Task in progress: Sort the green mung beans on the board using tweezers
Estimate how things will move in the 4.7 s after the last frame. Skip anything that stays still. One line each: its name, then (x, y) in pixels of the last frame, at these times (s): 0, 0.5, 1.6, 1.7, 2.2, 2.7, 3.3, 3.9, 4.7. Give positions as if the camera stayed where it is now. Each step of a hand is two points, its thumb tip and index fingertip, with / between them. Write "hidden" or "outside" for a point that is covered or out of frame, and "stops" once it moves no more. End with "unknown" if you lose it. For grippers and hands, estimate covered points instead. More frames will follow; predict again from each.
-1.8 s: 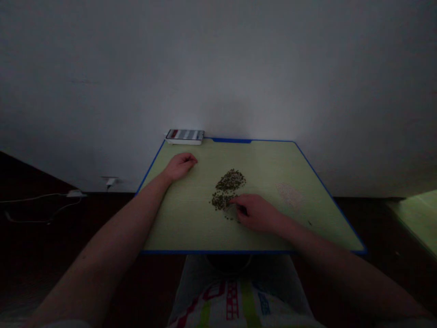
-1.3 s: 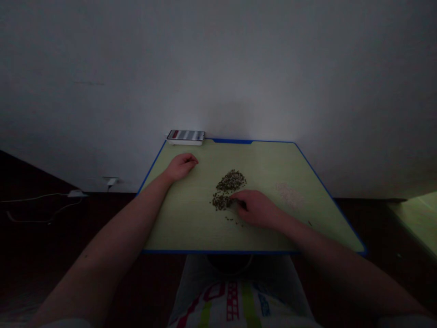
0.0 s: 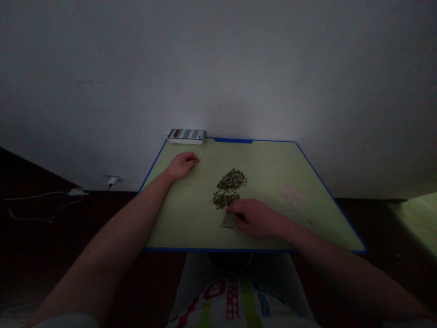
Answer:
small clear plastic scraper: (229, 220) (233, 237) (223, 241) (225, 243) (238, 242) (266, 205) (251, 184) (242, 187) (244, 196)
right hand: (238, 219)/(225, 215) (244, 237)/(231, 233) (234, 241)/(216, 243) (236, 242)/(218, 243) (249, 247)/(232, 241) (271, 207)/(265, 207) (253, 187)/(245, 183) (246, 188)/(240, 185) (250, 195)/(245, 196)

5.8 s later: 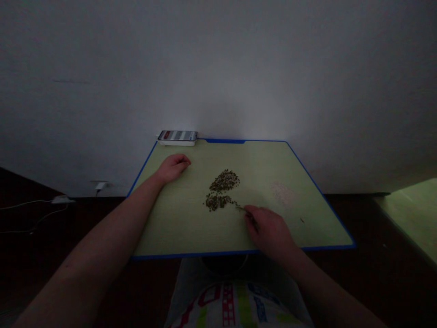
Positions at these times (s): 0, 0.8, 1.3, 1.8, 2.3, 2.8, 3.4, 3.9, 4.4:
small clear plastic scraper: (242, 210) (236, 212) (252, 209) (244, 212) (244, 207) (239, 212) (241, 210) (264, 188) (259, 197)
right hand: (248, 217)/(242, 210) (241, 223)/(235, 214) (257, 218)/(251, 210) (250, 220)/(244, 212) (250, 214)/(242, 207) (246, 222)/(239, 215) (247, 218)/(240, 210) (267, 197)/(262, 195) (267, 203)/(260, 197)

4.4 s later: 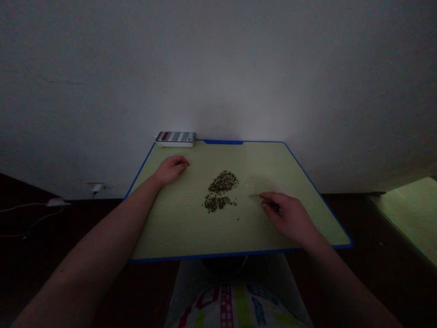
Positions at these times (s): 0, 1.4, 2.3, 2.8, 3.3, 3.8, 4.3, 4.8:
small clear plastic scraper: (258, 198) (245, 202) (246, 200) (243, 205) (239, 204) (242, 206) (239, 203) (239, 201)
right hand: (265, 204)/(259, 198) (253, 204)/(245, 198) (253, 201)/(246, 196) (251, 204)/(243, 202) (248, 204)/(238, 201) (251, 206)/(243, 204) (248, 204)/(241, 199) (248, 204)/(240, 199)

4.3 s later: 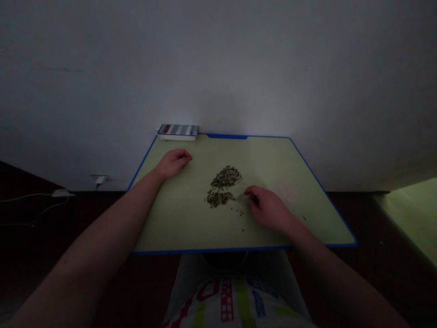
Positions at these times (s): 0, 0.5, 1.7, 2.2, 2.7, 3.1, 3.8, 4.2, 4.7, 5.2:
small clear plastic scraper: (242, 199) (242, 197) (243, 196) (240, 196) (241, 194) (239, 192) (249, 188) (275, 187) (262, 182) (236, 189)
right hand: (252, 200)/(244, 194) (251, 200)/(243, 194) (251, 199)/(244, 193) (248, 199)/(241, 193) (250, 198)/(243, 190) (246, 195)/(240, 189) (254, 193)/(248, 181) (278, 189)/(275, 181) (268, 188)/(261, 181) (244, 189)/(232, 187)

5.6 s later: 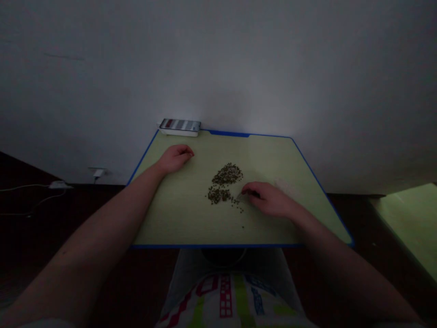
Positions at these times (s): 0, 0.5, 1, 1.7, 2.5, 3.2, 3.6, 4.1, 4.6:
small clear plastic scraper: (242, 198) (243, 200) (243, 198) (240, 199) (239, 201) (235, 204) (235, 224) (237, 214) (226, 222)
right hand: (252, 196)/(241, 195) (253, 199)/(241, 197) (252, 197)/(242, 195) (251, 199)/(240, 198) (250, 200)/(238, 198) (242, 201)/(233, 200) (245, 221)/(237, 222) (247, 216)/(236, 212) (234, 219)/(224, 219)

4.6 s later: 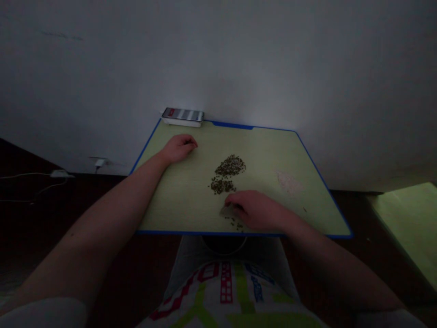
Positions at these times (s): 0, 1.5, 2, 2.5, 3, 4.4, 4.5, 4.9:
small clear plastic scraper: (229, 211) (227, 227) (228, 202) (246, 199) (245, 193) (284, 181) (279, 181) (244, 184)
right hand: (237, 208)/(227, 209) (238, 224)/(224, 222) (232, 205)/(228, 194) (251, 201)/(248, 192) (249, 197)/(247, 189) (284, 182)/(286, 177) (280, 182)/(280, 174) (250, 187)/(243, 179)

